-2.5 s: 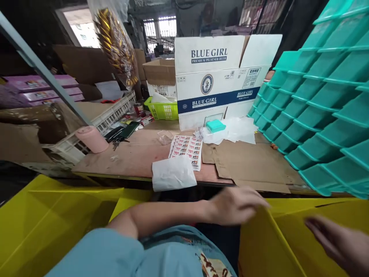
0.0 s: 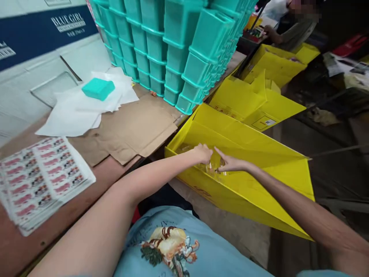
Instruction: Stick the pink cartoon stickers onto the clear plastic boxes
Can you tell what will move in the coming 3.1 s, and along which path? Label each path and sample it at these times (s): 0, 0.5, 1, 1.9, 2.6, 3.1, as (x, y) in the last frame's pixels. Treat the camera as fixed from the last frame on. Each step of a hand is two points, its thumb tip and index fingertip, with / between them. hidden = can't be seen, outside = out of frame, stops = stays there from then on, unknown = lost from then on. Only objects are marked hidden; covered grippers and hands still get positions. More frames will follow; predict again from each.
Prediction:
left hand: (211, 164)/(214, 154) (71, 266)/(53, 253) outside unknown

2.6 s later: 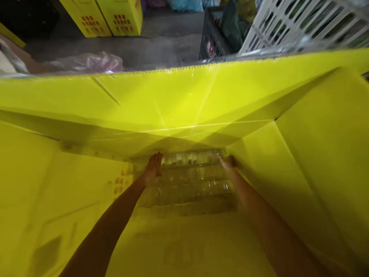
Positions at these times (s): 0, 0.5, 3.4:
long row of clear plastic boxes: (189, 159) (190, 159) (169, 160)
left hand: (162, 173)/(163, 155) (166, 168)/(166, 152) (141, 164)/(141, 163)
right hand: (218, 156)/(222, 154) (214, 152)/(217, 150) (148, 162)/(151, 160)

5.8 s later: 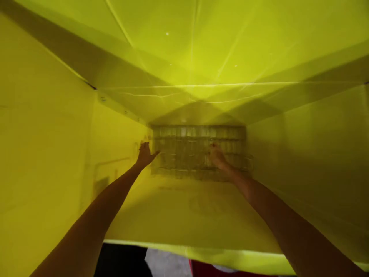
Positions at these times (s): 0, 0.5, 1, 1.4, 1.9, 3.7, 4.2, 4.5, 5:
long row of clear plastic boxes: (197, 133) (201, 133) (203, 133) (208, 135) (207, 135) hidden hidden hidden hidden
left hand: (158, 152)/(149, 143) (170, 138)/(166, 126) (174, 139)/(176, 126) (180, 140)/(182, 126) (180, 140)/(183, 127) unknown

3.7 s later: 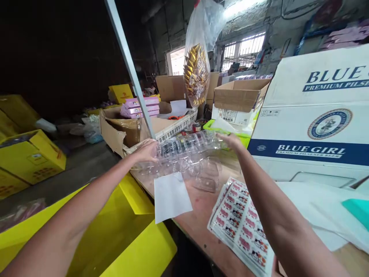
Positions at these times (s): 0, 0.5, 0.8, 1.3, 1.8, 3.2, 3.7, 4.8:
long row of clear plastic boxes: (187, 146) (182, 153) (181, 154) (185, 151) (176, 153) stops
pink cartoon sticker sheet: (172, 196) (172, 196) (172, 196) (169, 196) (179, 207) (244, 235) (236, 234) (250, 248)
left hand: (157, 160)/(160, 143) (137, 160)/(129, 159) unknown
right hand: (214, 132)/(223, 133) (206, 134)/(217, 131) (199, 148)/(203, 142) (179, 215)/(177, 200) (189, 208)/(187, 208) (243, 197)/(248, 198) (227, 200)/(225, 203) (236, 203)/(235, 208)

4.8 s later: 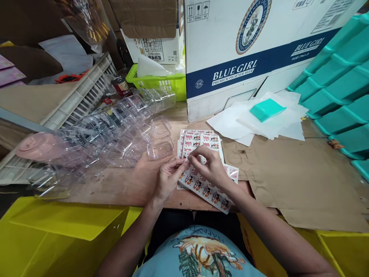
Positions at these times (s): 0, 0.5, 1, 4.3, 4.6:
large open yellow carton: (61, 239) (61, 239) (61, 239) outside (57, 238)
pink cartoon sticker sheet: (209, 183) (209, 190) (210, 199) hidden (201, 206)
left hand: (186, 164)/(187, 161) (188, 167)/(179, 144) (185, 188)/(181, 159) outside/(100, 263) unknown

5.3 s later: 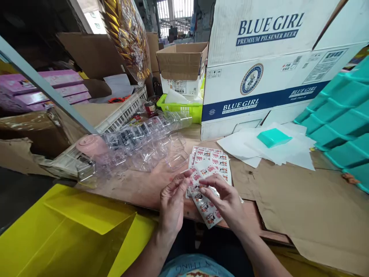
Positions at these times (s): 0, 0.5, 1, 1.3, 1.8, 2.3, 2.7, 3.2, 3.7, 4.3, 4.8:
single clear plastic box: (176, 160) (172, 161) (203, 175) (204, 173) (205, 172) (207, 174) (207, 174) (206, 174) (205, 175) (204, 176) (316, 202)
pink cartoon sticker: (195, 178) (217, 159) (234, 144) (234, 142) (211, 176) (209, 177) (207, 176) (207, 175) (207, 175) (207, 173) (317, 202)
left hand: (188, 182)/(191, 180) (179, 168)/(183, 168) (193, 166)/(206, 172) (195, 167)/(203, 167) (207, 179)/(204, 172) (209, 183)/(209, 176) (209, 181)/(210, 175) (208, 181)/(207, 175) (206, 180)/(206, 174) (201, 172)/(202, 171) (212, 181)/(205, 164)
right hand: (204, 189)/(203, 183) (222, 183)/(224, 167) (214, 181)/(231, 154) (211, 181)/(231, 153) (228, 196)/(220, 183) (225, 194)/(217, 182) (223, 191)/(216, 182) (219, 190)/(214, 181) (216, 186)/(212, 181) (222, 194)/(217, 171) (305, 202)/(330, 191)

